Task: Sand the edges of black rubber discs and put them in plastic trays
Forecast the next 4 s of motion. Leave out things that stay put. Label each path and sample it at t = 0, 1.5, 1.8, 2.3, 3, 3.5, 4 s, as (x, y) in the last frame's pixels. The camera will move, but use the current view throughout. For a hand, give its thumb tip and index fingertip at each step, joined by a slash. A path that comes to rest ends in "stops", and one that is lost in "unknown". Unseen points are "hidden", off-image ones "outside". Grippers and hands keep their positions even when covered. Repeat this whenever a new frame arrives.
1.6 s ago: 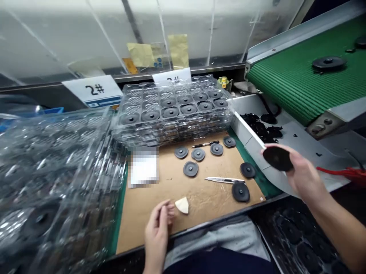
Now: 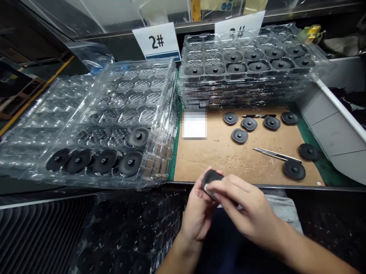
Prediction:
cream triangular sanding pad: (208, 187) (249, 192) (248, 165) (247, 171) (208, 171) (246, 188) hidden
black rubber disc: (213, 183) hidden (257, 185) (217, 169) (226, 177) (252, 183) (262, 179)
left hand: (214, 191)/(210, 170) (254, 191)/(252, 181) (226, 190)/(224, 169) (206, 178)/(209, 163) (222, 193)/(215, 167) (237, 203)/(225, 169) (243, 191)/(241, 177)
right hand: (221, 193)/(207, 188) (270, 190)/(250, 188) (251, 161)/(245, 155) (245, 173)/(241, 168) (230, 194)/(216, 183) (253, 196)/(239, 186) (257, 187)/(241, 187)

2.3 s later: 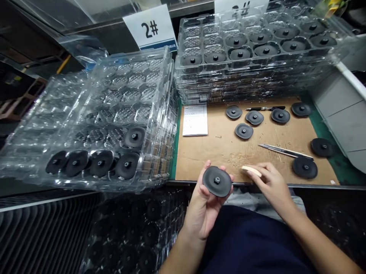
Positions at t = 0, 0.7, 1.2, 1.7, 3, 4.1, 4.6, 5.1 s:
cream triangular sanding pad: (252, 170) (209, 178) (253, 197) hidden hidden (223, 204) (253, 176) (259, 194)
black rubber disc: (217, 181) (219, 188) (238, 195) (241, 192) hidden (225, 190) (232, 202) (249, 213)
left hand: (206, 184)/(210, 165) (223, 204)/(216, 170) (241, 218)/(227, 173) (248, 200)/(246, 181) (231, 190)/(238, 177) (225, 194)/(217, 168) (217, 207)/(228, 177) (233, 216)/(242, 184)
right hand: (249, 173)/(245, 167) (233, 205)/(217, 193) (260, 207)/(243, 195) (265, 198)/(245, 197) (257, 205)/(234, 199) (243, 212)/(224, 201) (259, 178)/(248, 170) (285, 209)/(270, 196)

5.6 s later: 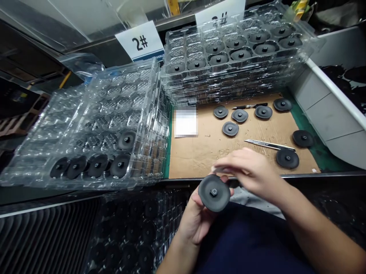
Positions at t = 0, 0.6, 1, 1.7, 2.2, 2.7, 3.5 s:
cream triangular sanding pad: (216, 169) (196, 186) (204, 184) (216, 158) stops
black rubber disc: (214, 193) (201, 177) (195, 171) (219, 181) (218, 183) (235, 202) (242, 193)
left hand: (200, 194)/(215, 179) (196, 186)/(198, 164) (188, 185)/(188, 159) (223, 197)/(201, 164) (231, 199)/(199, 164) (250, 225)/(228, 168) (254, 219)/(222, 163)
right hand: (225, 173)/(213, 173) (206, 194)/(192, 185) (215, 188)/(202, 179) (232, 173)/(223, 167) (239, 189)/(228, 179) (245, 208)/(236, 198) (270, 203)/(263, 193)

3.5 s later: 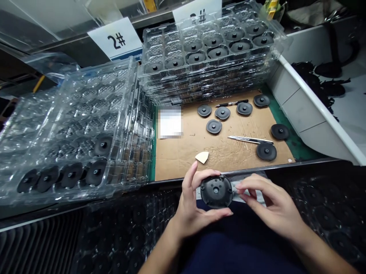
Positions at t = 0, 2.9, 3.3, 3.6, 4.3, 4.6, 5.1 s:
cream triangular sanding pad: (202, 157) (202, 157) (202, 157) (202, 157) (175, 184) (179, 190) (195, 170)
black rubber disc: hidden (335, 11) (201, 166) (174, 158) (173, 171) (183, 177) (207, 186)
left hand: (230, 215)/(196, 164) (197, 172)/(202, 169) (194, 166)/(201, 150) (166, 160)/(173, 151) (172, 180)/(177, 156) (183, 186)/(186, 158) (202, 188)/(205, 162)
right hand: (246, 197)/(237, 188) (306, 37)/outside (199, 179)/(192, 157) (198, 161)/(197, 145) (175, 183)/(159, 179) (186, 195)/(169, 184) (217, 184)/(205, 177)

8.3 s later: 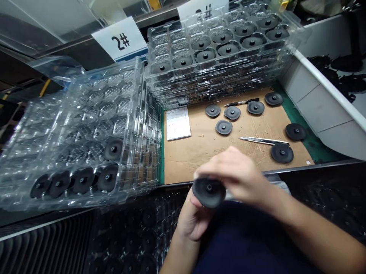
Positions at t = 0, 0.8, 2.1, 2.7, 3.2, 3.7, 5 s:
cream triangular sanding pad: hidden (201, 177) (225, 175) (208, 159) (214, 158) stops
black rubber disc: hidden (191, 186) (214, 187) (208, 196) (203, 183) (213, 187) hidden
right hand: (216, 176)/(201, 178) (203, 181)/(191, 176) (232, 186)/(218, 177) (202, 159)/(195, 159) (230, 175)/(222, 168) (218, 193)/(215, 188) unknown

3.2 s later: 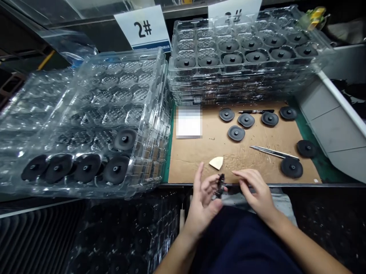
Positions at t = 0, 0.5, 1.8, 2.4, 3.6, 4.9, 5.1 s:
cream triangular sanding pad: (217, 162) (217, 162) (217, 162) (217, 162) (217, 162) (230, 175) hidden
black rubber disc: (220, 186) (229, 193) hidden hidden hidden hidden hidden
black rubber disc: hidden hidden hidden hidden (305, 169) (199, 198) (207, 199)
left hand: (219, 198)/(202, 164) (220, 195)/(224, 191) outside (200, 170)/(203, 157) (236, 148)/(259, 146) (187, 203)/(193, 182) (200, 207)/(199, 178)
right hand: (243, 182)/(235, 173) (236, 199)/(231, 194) unknown

